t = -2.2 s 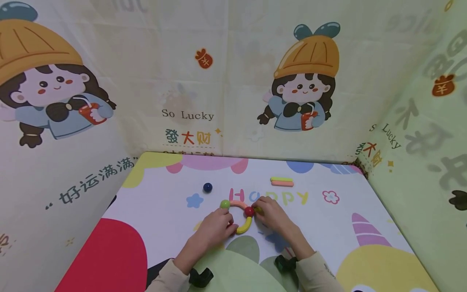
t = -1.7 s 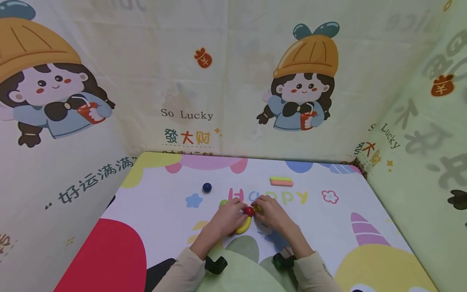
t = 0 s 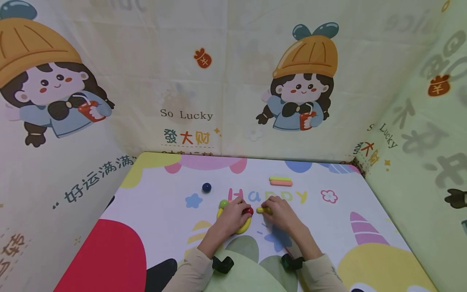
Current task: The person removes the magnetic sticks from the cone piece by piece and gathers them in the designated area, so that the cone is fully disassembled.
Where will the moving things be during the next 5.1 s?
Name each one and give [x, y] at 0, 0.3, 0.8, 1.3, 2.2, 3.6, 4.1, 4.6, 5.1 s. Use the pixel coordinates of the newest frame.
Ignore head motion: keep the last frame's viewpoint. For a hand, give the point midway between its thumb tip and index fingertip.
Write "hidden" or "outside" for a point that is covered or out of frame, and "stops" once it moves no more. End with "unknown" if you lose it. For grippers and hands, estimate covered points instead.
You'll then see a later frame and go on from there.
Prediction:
straight yellow magnetic stick: [263, 210] [265, 211] [270, 200] [275, 192] [277, 187] hidden [282, 187] stops
curved yellow magnetic stick: [219, 213] [219, 213] [219, 213] [219, 213] [219, 213] [219, 213] [219, 213] [221, 223] [225, 226]
left hand: [251, 213] [251, 213] [252, 213] [251, 213] [251, 213] [242, 204] [228, 201] [226, 205] [235, 206]
right hand: [263, 214] [266, 214] [272, 204] [276, 194] [280, 188] [267, 191] [256, 196] [246, 200] [238, 207]

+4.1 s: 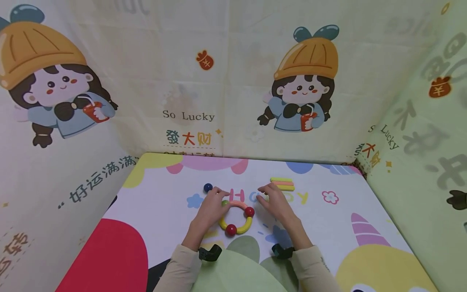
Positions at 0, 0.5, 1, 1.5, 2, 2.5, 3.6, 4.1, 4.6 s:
curved pink magnetic stick: [239, 204] [238, 203] [241, 204] [243, 205] [245, 204] [250, 203] [263, 218] stops
red magnetic ball: [249, 212] [249, 212] hidden hidden hidden [257, 223] [255, 219] stops
curved yellow magnetic stick: [246, 227] [245, 228] [248, 234] [249, 236] [249, 236] [247, 235] [243, 228] [241, 224] [240, 224]
red magnetic ball: [231, 230] [231, 230] [232, 232] [233, 234] [233, 234] [232, 230] [229, 223] [227, 218] [227, 219]
green magnetic ball: [224, 204] [225, 203] [233, 206] [236, 207] [236, 207] [228, 202] [210, 205] [203, 208] [204, 208]
left hand: [230, 202] [227, 205] [236, 207] [238, 209] [237, 209] [229, 205] [210, 207] [204, 209] [204, 208]
right hand: [257, 196] [247, 200] [239, 207] [240, 210] [242, 209] [248, 207] [264, 209] [271, 212] [270, 211]

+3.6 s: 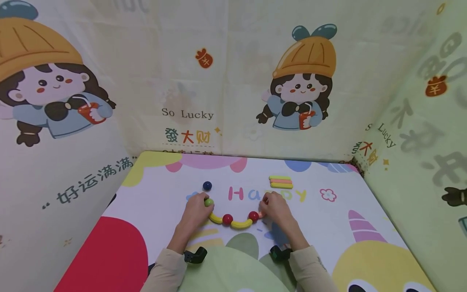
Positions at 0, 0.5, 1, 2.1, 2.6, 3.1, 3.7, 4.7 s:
curved pink magnetic stick: [261, 214] [263, 217] [263, 217] [261, 217] [260, 217] [260, 216] [261, 217] [271, 208]
left hand: [209, 204] [203, 206] [203, 205] [241, 205] [255, 215] stops
right hand: [262, 206] [269, 209] [268, 208] [258, 217] [257, 221] [257, 221] [259, 222] [270, 210]

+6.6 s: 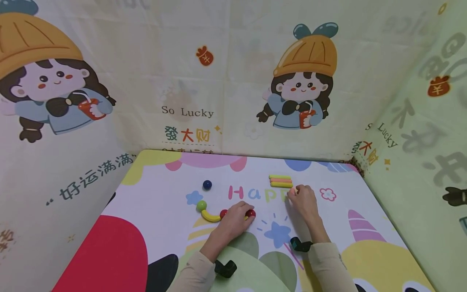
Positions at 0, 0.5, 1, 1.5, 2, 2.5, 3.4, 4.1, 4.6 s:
red magnetic ball: [250, 214] [250, 214] [250, 214] [249, 214] [251, 214] [251, 214] [252, 213] [270, 190] [287, 180]
left hand: [255, 216] [248, 211] [245, 219] [244, 223] stops
right hand: [295, 193] [281, 193] [264, 201] [252, 210] [247, 218] [246, 220] [249, 216] [267, 192] [285, 181]

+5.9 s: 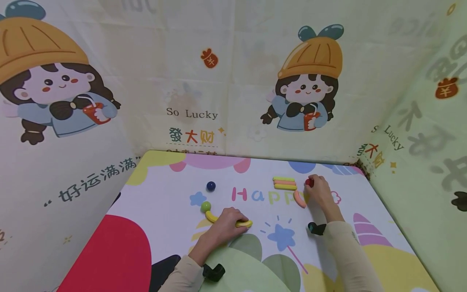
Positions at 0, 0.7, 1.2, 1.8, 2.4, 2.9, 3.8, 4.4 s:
red magnetic ball: hidden hidden hidden hidden [229, 217] [229, 218] [238, 219] [238, 220]
curved yellow magnetic stick: [211, 217] [211, 217] [211, 217] [211, 217] [217, 219] [222, 220] [231, 223] [231, 223]
left hand: [248, 227] [249, 227] [249, 227] [249, 227] [239, 216] [231, 220] [240, 222] unknown
right hand: [310, 183] [310, 183] [311, 181] [300, 179] [279, 187] [261, 203] [245, 227] [245, 229]

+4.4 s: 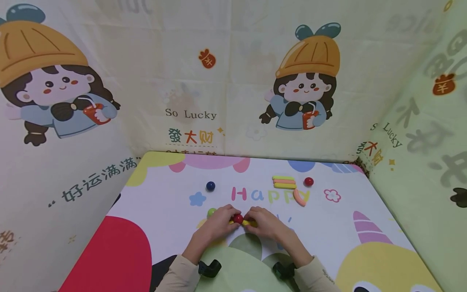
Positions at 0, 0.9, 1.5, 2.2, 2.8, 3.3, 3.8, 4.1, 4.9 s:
curved yellow magnetic stick: [247, 223] [254, 222] [257, 216] [267, 206] [278, 198] [287, 196] [289, 195] [290, 193] hidden
right hand: [244, 228] [253, 226] [257, 220] [267, 210] [280, 201] [285, 196] [289, 196] [291, 195] [277, 195]

